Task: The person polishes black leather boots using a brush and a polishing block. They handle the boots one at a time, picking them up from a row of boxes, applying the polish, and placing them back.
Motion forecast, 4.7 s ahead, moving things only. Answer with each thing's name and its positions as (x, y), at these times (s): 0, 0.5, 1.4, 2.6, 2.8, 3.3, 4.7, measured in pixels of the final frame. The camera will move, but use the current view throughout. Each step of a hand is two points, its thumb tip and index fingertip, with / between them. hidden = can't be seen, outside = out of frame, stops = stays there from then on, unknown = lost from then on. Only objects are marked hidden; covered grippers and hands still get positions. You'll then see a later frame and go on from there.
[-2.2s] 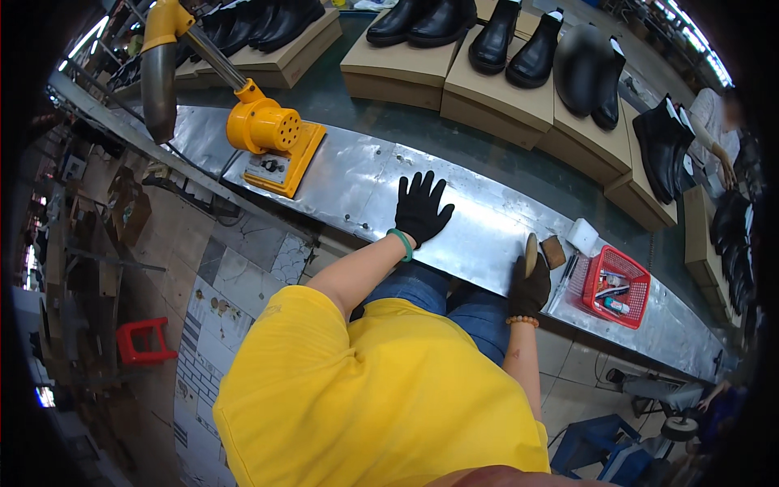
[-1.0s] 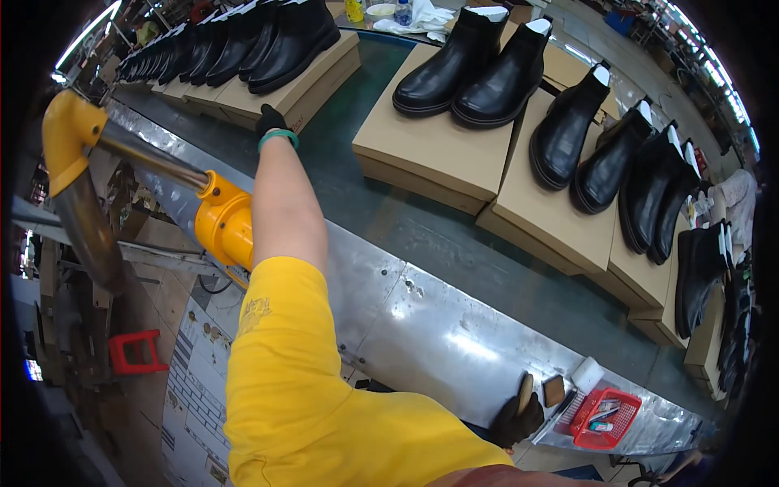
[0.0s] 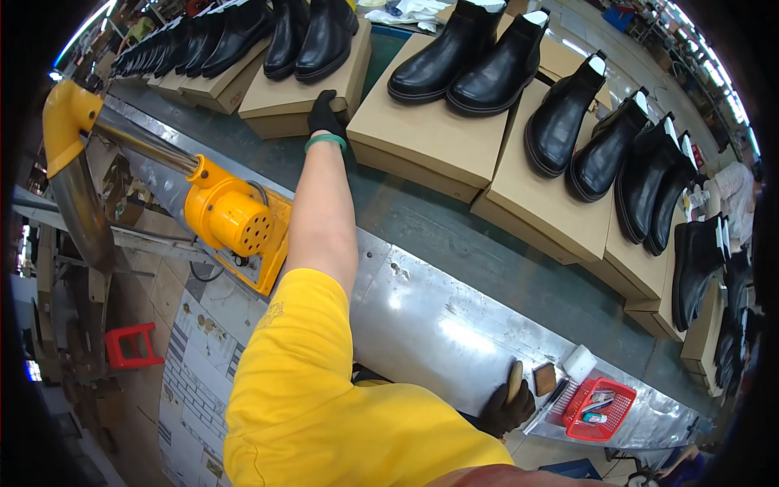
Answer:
wooden shoe brush: (515, 380) (511, 387) (512, 390) (497, 426) (518, 404) (551, 379) (519, 459)
black leather boot: (285, 39) (303, 42) (320, 40) (320, 40) (320, 40) (312, 36) (488, 354)
black leather boot: (327, 39) (348, 45) (363, 39) (393, 64) stops
cardboard shoe box: (304, 94) (305, 109) (349, 134) stops
left hand: (332, 91)/(335, 96) (338, 112)/(339, 117) (364, 83)/(349, 56) (331, 127)/(317, 114) (296, 95)/(283, 77) (298, 79)/(298, 53) (508, 326)/(536, 278)
right hand: (506, 389)/(524, 382) (504, 384)/(522, 377) (501, 381)/(519, 374) (500, 371)/(518, 366) (497, 377)/(515, 372) (493, 384)/(511, 378) (533, 366)/(554, 355)

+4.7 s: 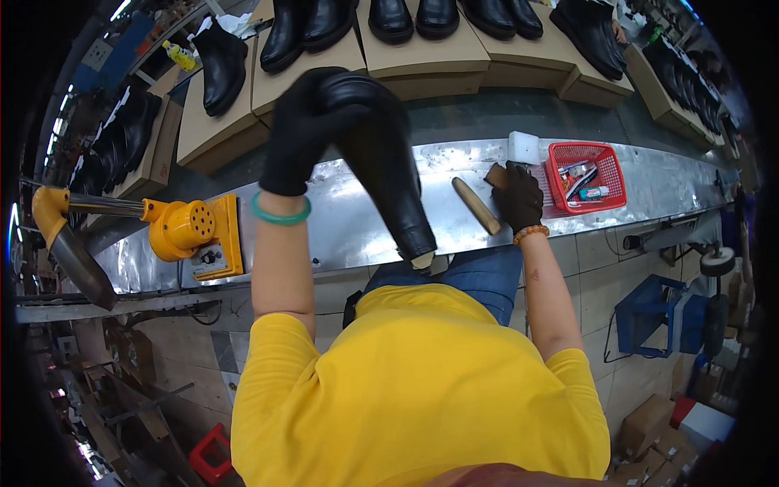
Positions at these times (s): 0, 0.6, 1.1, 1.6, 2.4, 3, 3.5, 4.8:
brown polishing block: (498, 177) (513, 140) (482, 126) (463, 130) (455, 164) (508, 118) (476, 91) (478, 99)
black leather boot: (380, 152) (446, 164) (436, 178) (422, 187) (360, 165) (426, 148) (455, 167) (436, 170)
left hand: (359, 114)/(351, 75) (468, 135)/(446, 86) (461, 151)/(446, 105) (440, 165)/(427, 110) (262, 116)/(287, 102) (441, 91)/(411, 64) (469, 95)/(442, 67) (451, 129)/(431, 82)
right hand: (497, 188)/(508, 168) (515, 137)/(515, 129) (481, 136)/(487, 107) (459, 137)/(467, 107) (450, 164)/(455, 145) (516, 106)/(520, 91) (456, 87)/(481, 64) (464, 96)/(473, 71)

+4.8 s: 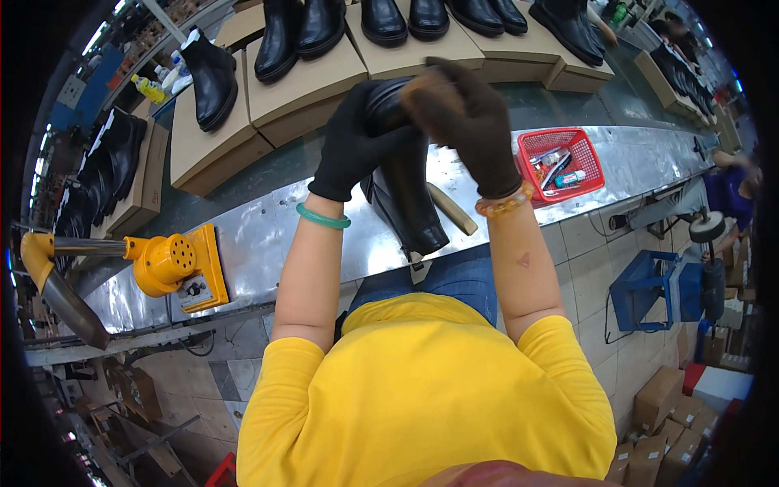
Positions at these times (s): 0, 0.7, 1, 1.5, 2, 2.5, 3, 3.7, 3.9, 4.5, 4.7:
brown polishing block: (431, 97) (471, 169) (476, 177) (483, 180) stops
black leather boot: (402, 177) (330, 185) (323, 189) (318, 211) (362, 192) (426, 189) (361, 164) (325, 166) (322, 182) (273, 190) (277, 198)
left hand: (411, 133)/(387, 88) (272, 152)/(267, 126) (235, 145)/(246, 129) (216, 190)/(235, 171) (263, 189)/(278, 171) (394, 215)/(363, 164) (345, 210)/(317, 182) (336, 210)/(336, 191) (348, 210)/(348, 190) (265, 237)/(296, 201) (247, 223)/(280, 178)
right hand: (417, 97)/(426, 70) (469, 167)/(472, 158) (475, 179)/(486, 165) (394, 205)/(390, 192) (426, 196)/(421, 163) (473, 202)/(480, 142) (384, 164)/(372, 134) (381, 143)/(390, 89) (363, 192)/(379, 115) (313, 209)/(317, 138) (332, 217)/(334, 153)

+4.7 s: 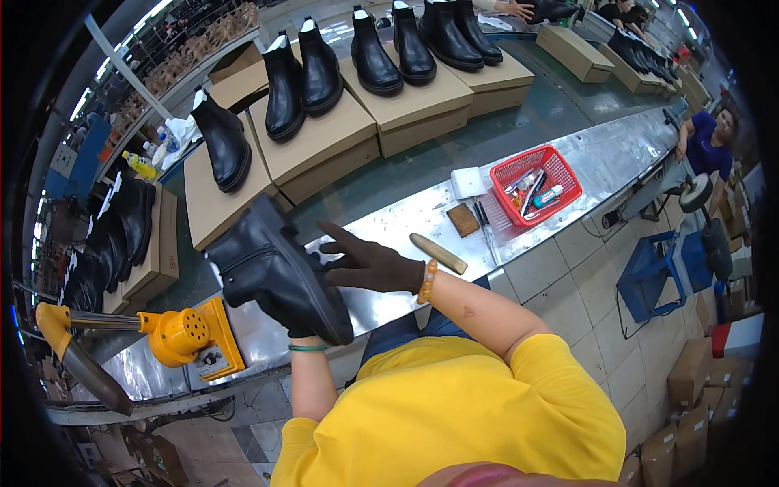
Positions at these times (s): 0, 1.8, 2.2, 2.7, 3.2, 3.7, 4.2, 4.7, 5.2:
black leather boot: (278, 268) (190, 192) (205, 171) (284, 107) (316, 81) stops
black leather boot: (224, 142) (224, 142) (244, 123) (324, 74) (346, 55) stops
cardboard shoe box: (225, 207) (225, 207) (264, 146) (349, 106) (362, 122) stops
cardboard shoe box: (159, 247) (159, 247) (159, 247) (159, 247) (159, 247) (159, 247) (170, 233) (175, 236) (184, 243)
black leather boot: hidden hidden hidden hidden hidden hidden (124, 232) (127, 231) (142, 219)
black leather boot: (136, 217) (136, 217) (136, 217) (136, 217) (136, 217) (136, 217) (136, 217) (149, 201) (161, 183)
left hand: (253, 294)/(277, 249) (201, 253)/(188, 236) (218, 236)/(200, 210) (280, 178)/(273, 156) (282, 167)/(300, 166) (269, 204)/(265, 204) (171, 245)/(178, 260) (185, 263)/(167, 255) (196, 218)/(201, 220)
right hand: (329, 281)/(322, 221) (419, 300)/(410, 291) (424, 298)/(416, 288) (419, 302)/(413, 293) (415, 299)/(413, 292) (422, 284)/(423, 284) (427, 282)/(427, 276) stops

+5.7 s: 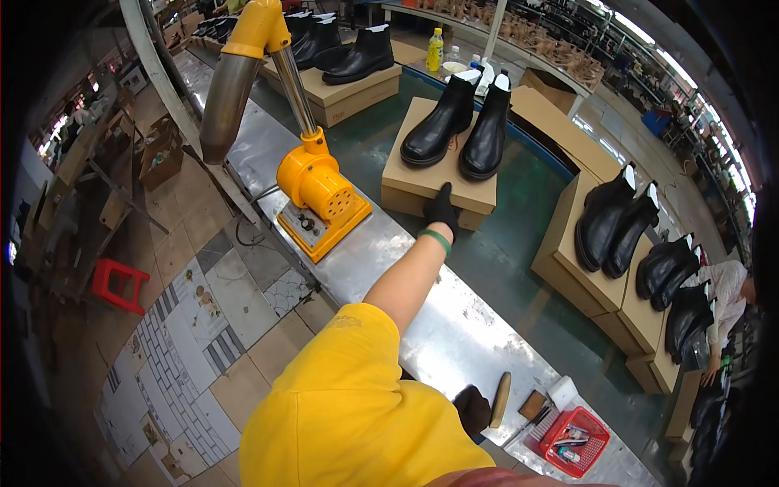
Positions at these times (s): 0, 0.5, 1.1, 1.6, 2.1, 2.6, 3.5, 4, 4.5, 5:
cardboard shoe box: (441, 177) (437, 183) (520, 229) (515, 238) (540, 262) stops
black leather boot: (439, 119) (434, 120) (535, 172) (535, 175) (539, 177) (548, 176) (545, 184) (543, 190) (545, 194) (548, 196)
black leather boot: (486, 128) (484, 131) (576, 202) (579, 206) (591, 232) stops
left hand: (447, 182)/(445, 187) (437, 186)/(420, 183) (515, 225)/(500, 225) (505, 252)/(491, 246) (509, 199)/(491, 174) (519, 213)/(517, 174) (519, 256)/(539, 232) (511, 263)/(529, 240) (515, 256)/(527, 233) (515, 247)/(522, 217)

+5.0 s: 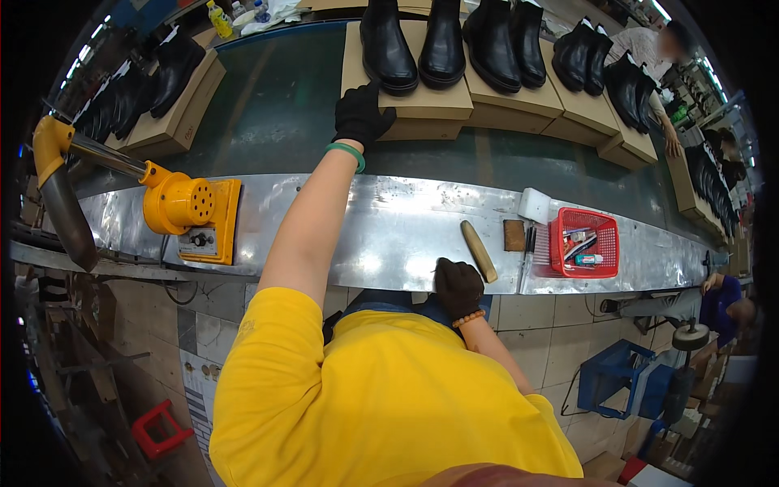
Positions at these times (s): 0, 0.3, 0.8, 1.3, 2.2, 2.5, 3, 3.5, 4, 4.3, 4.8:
black leather boot: (387, 46) (389, 45) (393, 43) (398, 41) (408, 43) (424, 41) stops
left hand: (389, 110)/(376, 81) (392, 116)/(387, 87) (406, 112)/(393, 70) (410, 123)/(416, 88) (429, 125)/(430, 94) (489, 104)/(482, 84) (530, 88)/(528, 77) (517, 84)/(526, 78) (541, 93)/(535, 79) (529, 118)/(525, 106) (251, 92)/(252, 88)

